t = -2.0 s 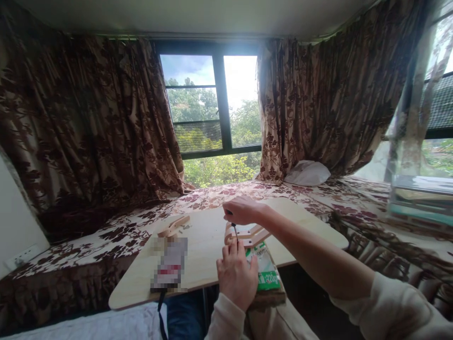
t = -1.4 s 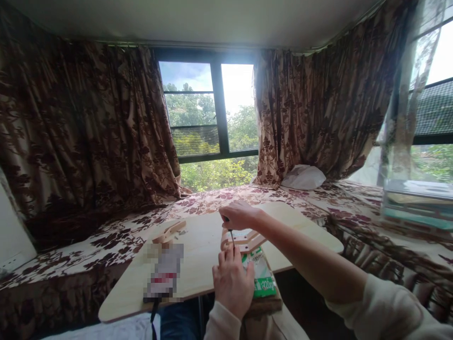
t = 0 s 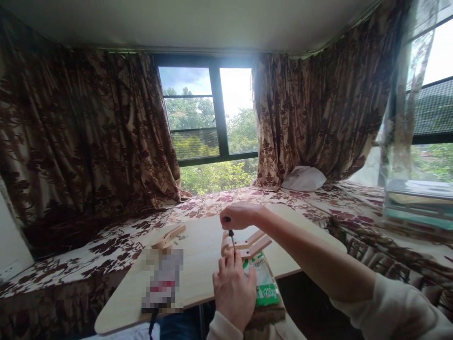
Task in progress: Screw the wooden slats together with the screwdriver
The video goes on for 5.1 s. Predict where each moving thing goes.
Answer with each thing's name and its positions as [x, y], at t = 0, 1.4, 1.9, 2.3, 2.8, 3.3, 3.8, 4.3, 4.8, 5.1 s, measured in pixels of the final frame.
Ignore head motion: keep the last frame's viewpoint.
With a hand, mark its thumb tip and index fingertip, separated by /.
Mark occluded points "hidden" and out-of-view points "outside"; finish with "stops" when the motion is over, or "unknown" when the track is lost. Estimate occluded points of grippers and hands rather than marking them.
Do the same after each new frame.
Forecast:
black-handled screwdriver: [231, 232] [233, 230] [234, 231] [243, 235] [235, 235] [231, 232] stops
left hand: [247, 266]/[239, 250] [249, 266]/[240, 250] [247, 278]/[239, 257] [253, 292]/[240, 269] [254, 273]/[240, 255] [251, 264]/[239, 251] stops
right hand: [225, 229]/[224, 224] [227, 226]/[226, 220] [229, 225]/[230, 218] [237, 229]/[240, 226] [230, 229]/[232, 223] [225, 227]/[226, 220] [224, 229]/[223, 222] [222, 229]/[221, 223] [224, 230]/[223, 222] [226, 228]/[226, 221]

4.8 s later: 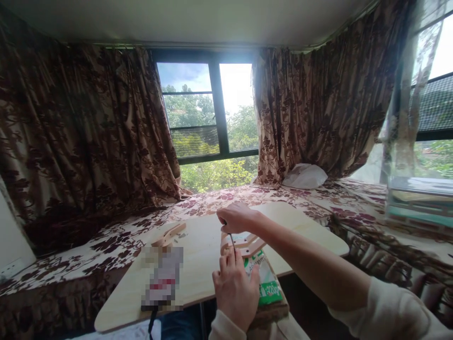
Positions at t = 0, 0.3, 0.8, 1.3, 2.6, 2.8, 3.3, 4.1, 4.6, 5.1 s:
black-handled screwdriver: [230, 233] [233, 232] [231, 232] [230, 232] [231, 231] [232, 231] [233, 231] [231, 232] [234, 230] [236, 226]
right hand: [225, 229]/[224, 221] [226, 227]/[226, 220] [226, 227]/[226, 221] [225, 228]/[224, 222] [225, 226]/[225, 219] [227, 225]/[226, 218] [225, 224]/[225, 216] [225, 226]/[225, 219] [227, 222]/[228, 215] [231, 220]/[233, 213]

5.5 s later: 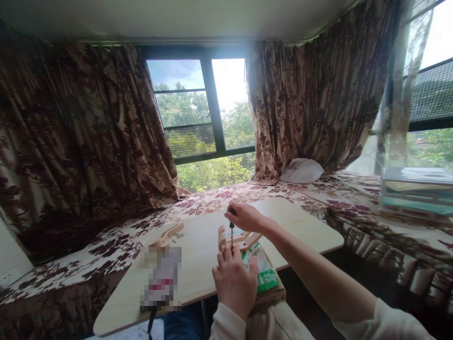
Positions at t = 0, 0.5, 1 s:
joined wooden slat assembly: [238, 241] [237, 241] [231, 218]
green and white packet: [263, 272] [261, 272] [244, 231]
left hand: [249, 257]/[238, 245] [249, 257]/[238, 243] [240, 224]/[233, 222]

